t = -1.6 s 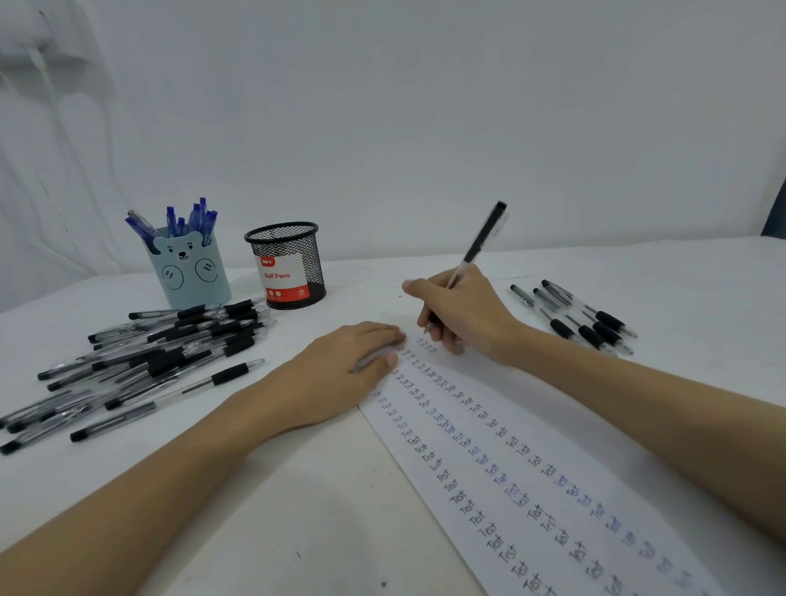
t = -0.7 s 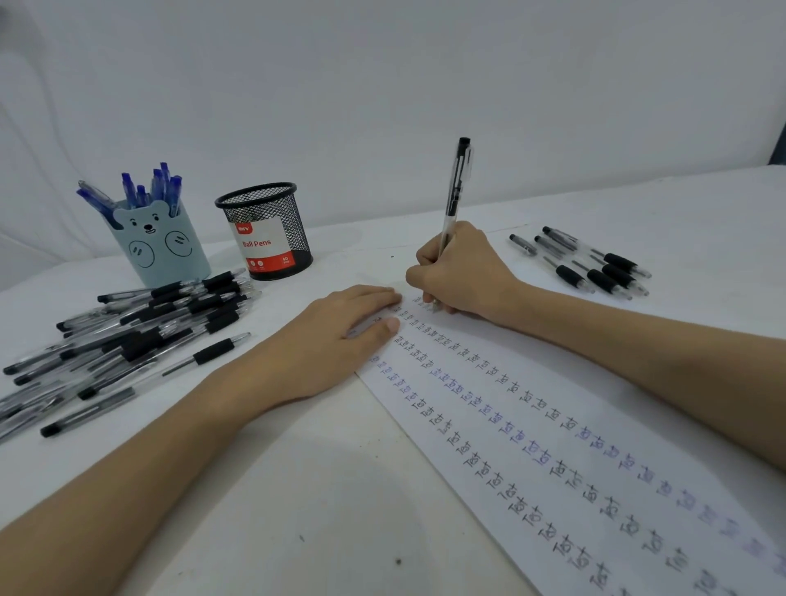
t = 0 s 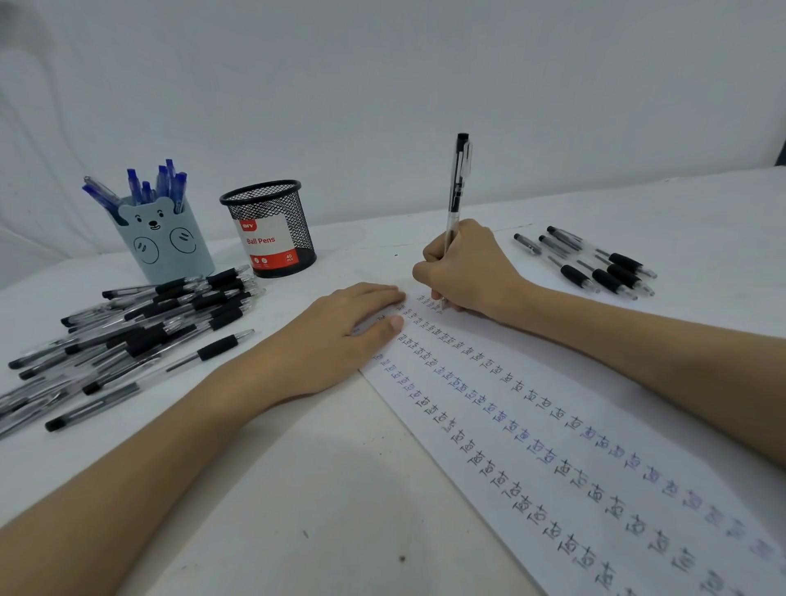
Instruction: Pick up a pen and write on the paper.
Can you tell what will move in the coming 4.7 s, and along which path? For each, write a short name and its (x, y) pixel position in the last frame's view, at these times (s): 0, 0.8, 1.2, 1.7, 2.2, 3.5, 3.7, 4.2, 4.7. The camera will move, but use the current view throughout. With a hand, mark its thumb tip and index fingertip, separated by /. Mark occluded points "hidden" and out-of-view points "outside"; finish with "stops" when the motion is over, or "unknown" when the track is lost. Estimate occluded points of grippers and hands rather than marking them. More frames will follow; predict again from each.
clear pen with black grip: (453, 217) (453, 217) (485, 209) (463, 243) (477, 239) (473, 250) (470, 252) (467, 251) (535, 268)
left hand: (404, 310)/(414, 284) (404, 313)/(414, 287) (438, 342)/(439, 304) (437, 344)/(439, 305) (436, 345)/(439, 306) (435, 344)/(437, 306) (434, 344)/(436, 307) (434, 345)/(434, 305) (417, 321)/(424, 303)
right hand: (426, 267)/(452, 268) (430, 263)/(447, 268) (430, 212)/(468, 224) (454, 213)/(440, 239) (440, 186)/(444, 234) (447, 225)/(427, 237) (444, 230)/(429, 239) (446, 231)/(434, 239) (538, 264)/(529, 262)

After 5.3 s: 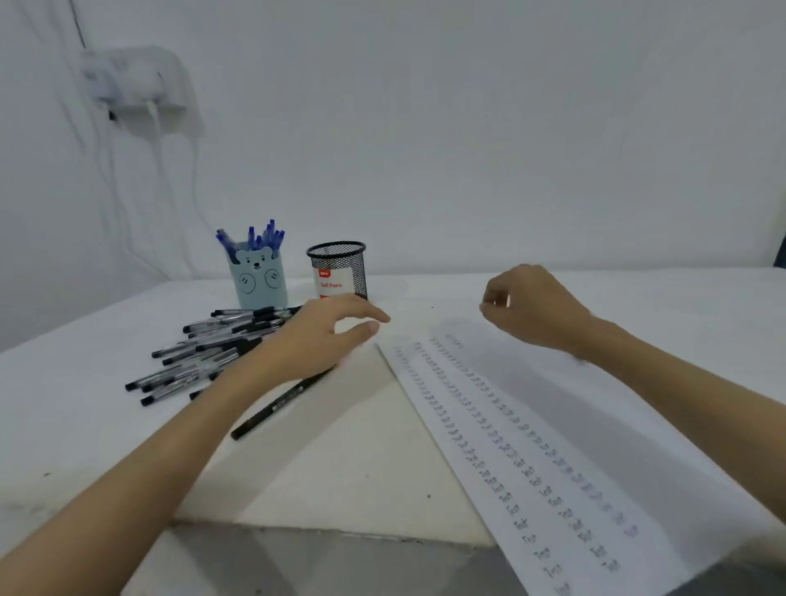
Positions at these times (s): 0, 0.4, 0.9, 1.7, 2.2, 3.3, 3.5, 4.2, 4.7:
dark green pen: (282, 402) (277, 404) (454, 296) (488, 293) (481, 292) (486, 288) (485, 289) (554, 277) outside
left hand: (377, 321)/(392, 320) (236, 361)/(257, 360) (334, 346)/(353, 350) (430, 343)/(440, 339) (431, 342)/(440, 338) (429, 341)/(440, 337) (429, 341)/(439, 337) (459, 326)/(473, 327) outside
right hand: (485, 297)/(488, 310) (326, 368)/(291, 366) (456, 308)/(466, 304) (460, 324)/(478, 319) (463, 324)/(477, 316) (467, 321)/(481, 315) (468, 321)/(480, 315) (544, 257)/(531, 283) outside

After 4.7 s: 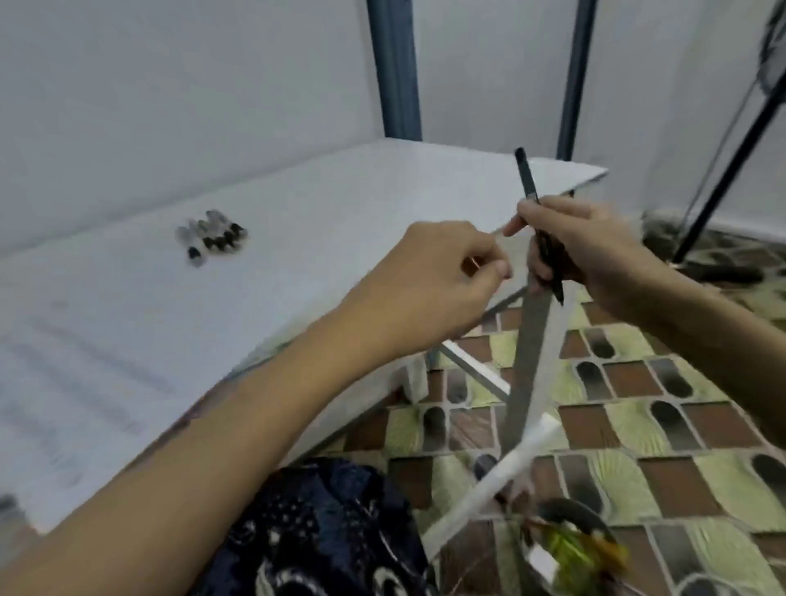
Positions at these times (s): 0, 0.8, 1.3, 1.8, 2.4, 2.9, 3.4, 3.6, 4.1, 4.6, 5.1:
clear pen with black grip: outside outside outside outside outside outside outside outside (11, 209) (18, 191) (7, 254)
sheet of paper with writing: (86, 381) (86, 381) (86, 381) (86, 381) (86, 381) (86, 381) (86, 381) (86, 381) (86, 381) (134, 360) (125, 356)
left hand: (501, 256)/(511, 271) (558, 537)/(548, 547) (563, 523)/(557, 535) (532, 404)/(522, 410) outside outside outside outside (38, 337)/(51, 316) (25, 355)/(29, 324) (1, 345)/(29, 310)
right hand: (516, 202)/(504, 235) (607, 565)/(613, 566) (613, 542)/(609, 542) (537, 381)/(546, 395) outside outside outside outside outside outside/(14, 261) outside/(26, 298)

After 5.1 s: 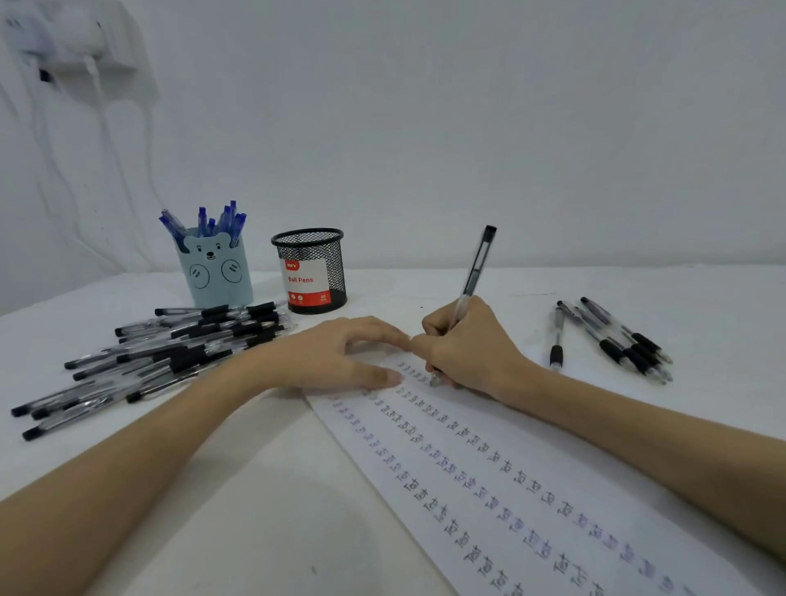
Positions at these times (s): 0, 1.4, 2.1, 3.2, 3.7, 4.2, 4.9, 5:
clear pen with black grip: (464, 302) (462, 299) (461, 300) (479, 310) (531, 353) (581, 345) (544, 352) (544, 352)
sheet of paper with writing: (553, 489) (556, 506) (556, 506) (556, 506) (556, 506) (505, 482) (477, 467) (477, 467)
left hand: (412, 381)/(425, 347) (396, 360)/(397, 352) (394, 359)/(397, 352) (393, 362)/(396, 355) (417, 385)/(415, 351) (372, 374)/(388, 345) (96, 450)/(132, 442) (78, 464)/(124, 448)
right hand: (403, 333)/(451, 347) (425, 338)/(452, 348) (428, 337)/(454, 343) (464, 271)/(453, 302) (513, 338)/(539, 334) (549, 330)/(580, 325) (226, 350)/(202, 354) (204, 363)/(180, 356)

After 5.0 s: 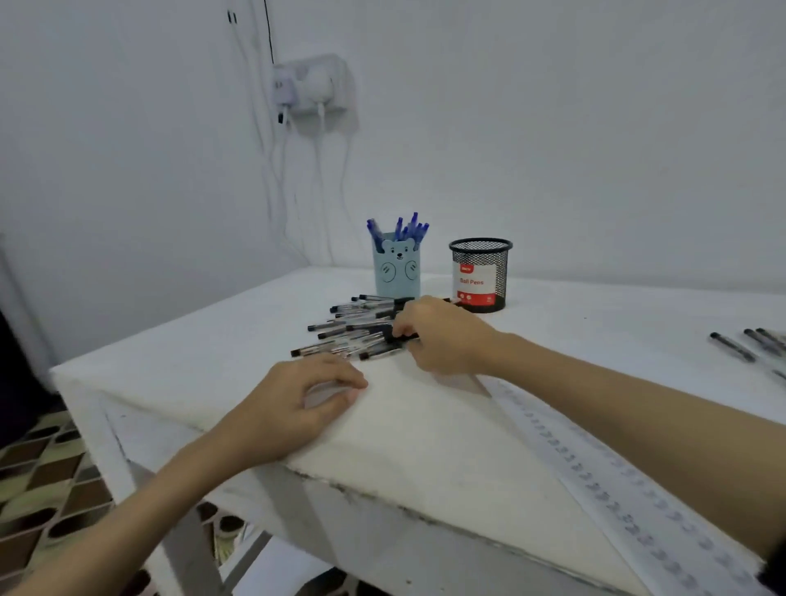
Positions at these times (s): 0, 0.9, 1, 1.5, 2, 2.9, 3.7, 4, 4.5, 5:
clear pen with black grip: (399, 335) (537, 277) (587, 280) (693, 276) (707, 265) (643, 310) (629, 314) stops
sheet of paper with writing: (651, 473) (651, 473) (651, 473) (651, 473) (737, 498) (732, 492) stops
left hand: (361, 390)/(373, 388) (421, 366)/(431, 368) (467, 360)/(477, 360) (571, 385)/(559, 366) (580, 390)/(566, 366) (530, 364)/(531, 344) (531, 364)/(536, 346) (528, 361)/(533, 344) (534, 359)/(536, 344) (522, 363)/(532, 346)
right hand: (412, 338)/(391, 331) (534, 314)/(535, 306) (568, 306)/(568, 302) (644, 238)/(637, 278) (724, 179)/(711, 264) (597, 271)/(559, 330) (567, 346)/(607, 353) (568, 346)/(610, 351) (573, 343)/(612, 349) (575, 342)/(613, 346)

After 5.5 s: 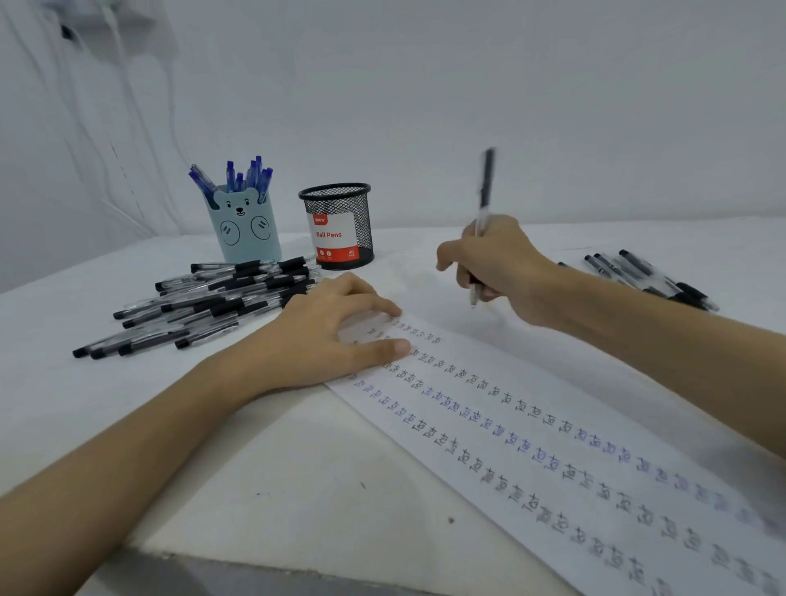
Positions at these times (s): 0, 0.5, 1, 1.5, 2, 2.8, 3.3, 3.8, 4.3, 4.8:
clear pen with black grip: (481, 226) (491, 249) (504, 247) (583, 283) (579, 283) (569, 281) stops
clear pen with black grip: (241, 321) (241, 321) (241, 321) (241, 321) (235, 291) (225, 237) (458, 207) (470, 231) (461, 256) (451, 256)
sheet of paper with writing: (562, 428) (518, 431) (502, 418) (502, 418) (502, 418) (502, 418) (502, 418) (547, 436) (540, 454) (540, 454)
left hand: (412, 343)/(413, 314) (401, 317)/(407, 308) (407, 327)/(410, 305) (401, 332)/(405, 302) (239, 351)/(256, 345) (127, 378)/(150, 373) (356, 310)/(376, 300) (353, 314)/(376, 314) (368, 309)/(378, 308) (371, 310)/(380, 308)
right hand: (440, 259)/(458, 254) (467, 223)/(449, 242) (488, 241)/(483, 240) (578, 270)/(574, 257) (353, 267)/(363, 276) (228, 241)/(222, 237) (459, 101)/(479, 165) (429, 201)/(420, 260) (415, 302)/(445, 309) (414, 309)/(445, 312)

